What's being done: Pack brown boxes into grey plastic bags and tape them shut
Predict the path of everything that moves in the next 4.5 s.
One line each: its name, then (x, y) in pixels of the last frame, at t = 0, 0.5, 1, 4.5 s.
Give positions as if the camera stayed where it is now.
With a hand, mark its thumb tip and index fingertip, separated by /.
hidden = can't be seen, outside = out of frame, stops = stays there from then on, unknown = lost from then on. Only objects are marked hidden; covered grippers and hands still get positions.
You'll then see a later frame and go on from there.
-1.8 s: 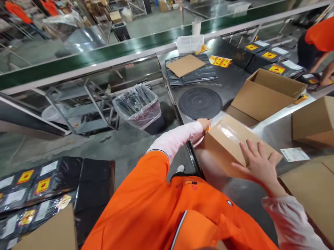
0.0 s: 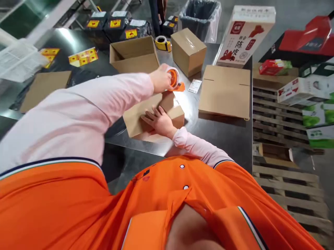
orange tape dispenser: (174, 79) (187, 99) (109, 107) (135, 123)
brown cardboard box: (152, 115) (145, 117) (151, 114) (124, 57)
brown cardboard box: (225, 92) (225, 92) (225, 92) (157, 119)
left hand: (165, 63)/(164, 72) (191, 88)/(190, 90) (122, 117)/(112, 111) (143, 116)/(142, 116)
right hand: (150, 133)/(141, 117) (151, 128)/(138, 116) (171, 126)/(171, 128) (134, 130)/(145, 123)

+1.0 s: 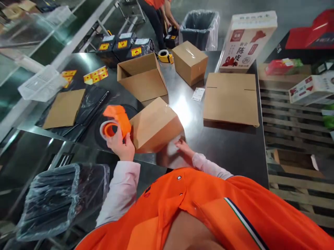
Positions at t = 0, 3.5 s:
orange tape dispenser: (116, 123) (140, 137)
brown cardboard box: (156, 126) (130, 74)
brown cardboard box: (231, 99) (162, 128)
left hand: (128, 132)/(119, 126) (147, 130)/(147, 129)
right hand: (176, 136)/(176, 138) (138, 146)/(149, 137)

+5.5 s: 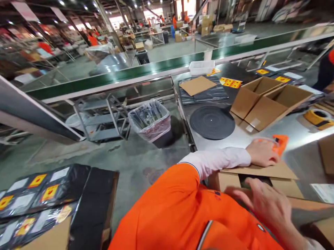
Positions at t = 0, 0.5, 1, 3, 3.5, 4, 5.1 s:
orange tape dispenser: hidden (222, 143) (226, 140) (259, 180) (207, 175) (216, 145) (224, 132)
brown cardboard box: (256, 184) (261, 189) (252, 179) (249, 181) (249, 180) (248, 166) (258, 163)
right hand: (240, 191)/(243, 186) (228, 175)/(228, 160) (220, 175)/(229, 158) (280, 163)/(283, 177) (286, 166)/(291, 180) (262, 171)/(281, 162) (237, 158)/(254, 149)

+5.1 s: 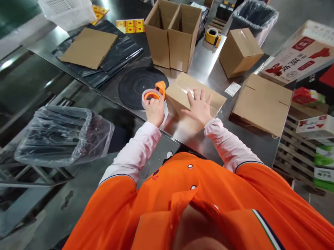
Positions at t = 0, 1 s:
orange tape dispenser: (154, 94) (154, 17)
left hand: (153, 102)/(154, 93) (162, 37)/(159, 30)
right hand: (180, 110)/(186, 93) (185, 127)/(171, 113)

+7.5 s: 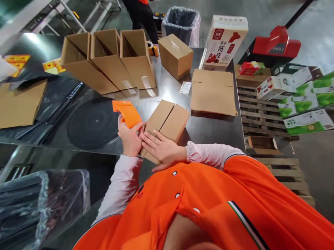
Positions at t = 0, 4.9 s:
orange tape dispenser: (127, 114) (110, 146)
brown cardboard box: (164, 130) (148, 127)
left hand: (143, 125)/(144, 122) (118, 156)/(120, 147)
right hand: (153, 165)/(142, 142) (139, 146)/(134, 124)

